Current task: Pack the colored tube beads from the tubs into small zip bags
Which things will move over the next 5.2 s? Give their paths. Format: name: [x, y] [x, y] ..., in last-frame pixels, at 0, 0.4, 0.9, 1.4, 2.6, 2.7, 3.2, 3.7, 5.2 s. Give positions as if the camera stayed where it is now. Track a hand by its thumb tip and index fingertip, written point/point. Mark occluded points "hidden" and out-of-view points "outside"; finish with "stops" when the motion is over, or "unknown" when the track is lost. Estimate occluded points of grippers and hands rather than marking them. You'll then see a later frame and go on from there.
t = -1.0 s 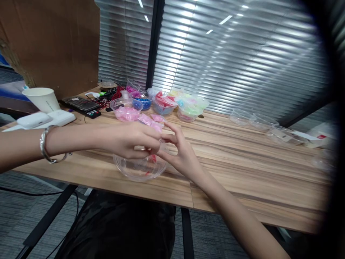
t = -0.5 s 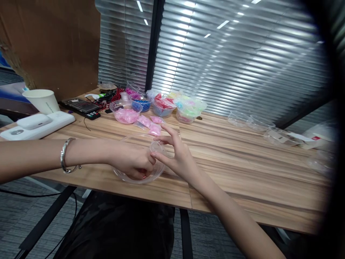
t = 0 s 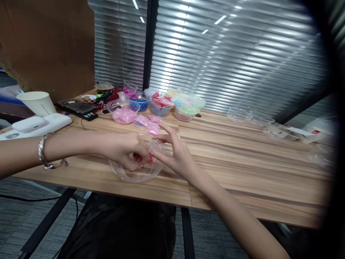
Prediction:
small zip bag of red beads: [153, 153] [153, 154] [152, 154] [152, 154] [152, 155] [152, 155] [152, 155] [152, 155] [170, 125]
red tube bead: [142, 165] [150, 144] hidden hidden hidden hidden hidden hidden hidden
left hand: [140, 162]/[141, 165] [147, 143]/[149, 146] [152, 149]/[157, 148] [153, 145]/[155, 149] [151, 142]/[159, 151] [152, 142]/[160, 152] [150, 143]/[155, 152] [152, 143]/[151, 151] [120, 166]/[125, 142]
right hand: [152, 154]/[159, 123] [151, 155]/[158, 123] [151, 155]/[158, 124] [151, 155]/[157, 124] [152, 154]/[157, 125] [152, 154]/[157, 125] [152, 154]/[157, 125] [152, 155]/[158, 124] [175, 125]/[182, 120]

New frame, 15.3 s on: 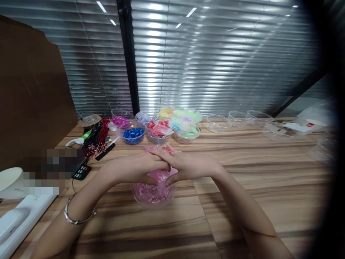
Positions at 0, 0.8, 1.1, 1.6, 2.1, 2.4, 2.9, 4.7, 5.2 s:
open zip bag of pink beads: [160, 177] [156, 170] [154, 170] [152, 161] [153, 161] [152, 157] [146, 149] hidden [150, 174]
left hand: [156, 182]/[168, 173] [148, 178]/[169, 158] [147, 177]/[162, 161] [150, 162]/[150, 155] [148, 157]/[154, 149] [154, 161]/[158, 145] [146, 148]/[151, 126] unknown

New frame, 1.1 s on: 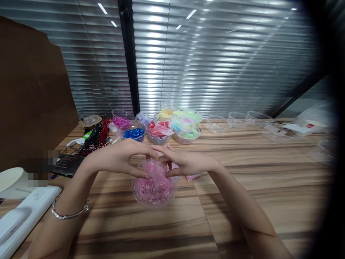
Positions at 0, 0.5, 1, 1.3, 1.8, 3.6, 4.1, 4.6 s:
open zip bag of pink beads: [155, 170] [153, 161] [153, 161] [153, 157] [147, 149] hidden [151, 174] [153, 177]
left hand: [148, 177]/[163, 161] [151, 163]/[151, 155] [149, 158]/[155, 150] [155, 161]/[159, 145] [147, 148]/[152, 126] unknown
right hand: [167, 178]/[148, 145] [153, 180]/[148, 139] [152, 180]/[148, 146] [152, 179]/[149, 137] [154, 175]/[153, 133] unknown

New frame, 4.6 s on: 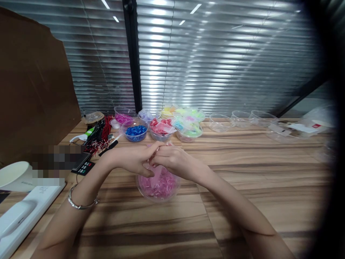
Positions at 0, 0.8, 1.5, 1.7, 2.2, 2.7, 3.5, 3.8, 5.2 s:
open zip bag of pink beads: [155, 173] [154, 173] [153, 172] [153, 172] [153, 172] [153, 172] [153, 173] [152, 172] [148, 168]
right hand: [158, 161]/[153, 166] [158, 168]/[152, 170] [158, 167]/[148, 167] [160, 165]/[144, 167] [158, 167]/[150, 168] [160, 164]/[149, 167] [161, 164]/[150, 168] [159, 164]/[153, 170] [164, 191]/[149, 179]

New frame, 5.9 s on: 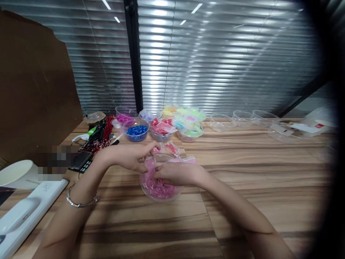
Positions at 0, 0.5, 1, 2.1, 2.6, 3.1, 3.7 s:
right hand: [163, 175]/[158, 183] [167, 168]/[162, 175] [161, 167]/[153, 167] [164, 163]/[151, 168] [163, 180]/[153, 180] unknown

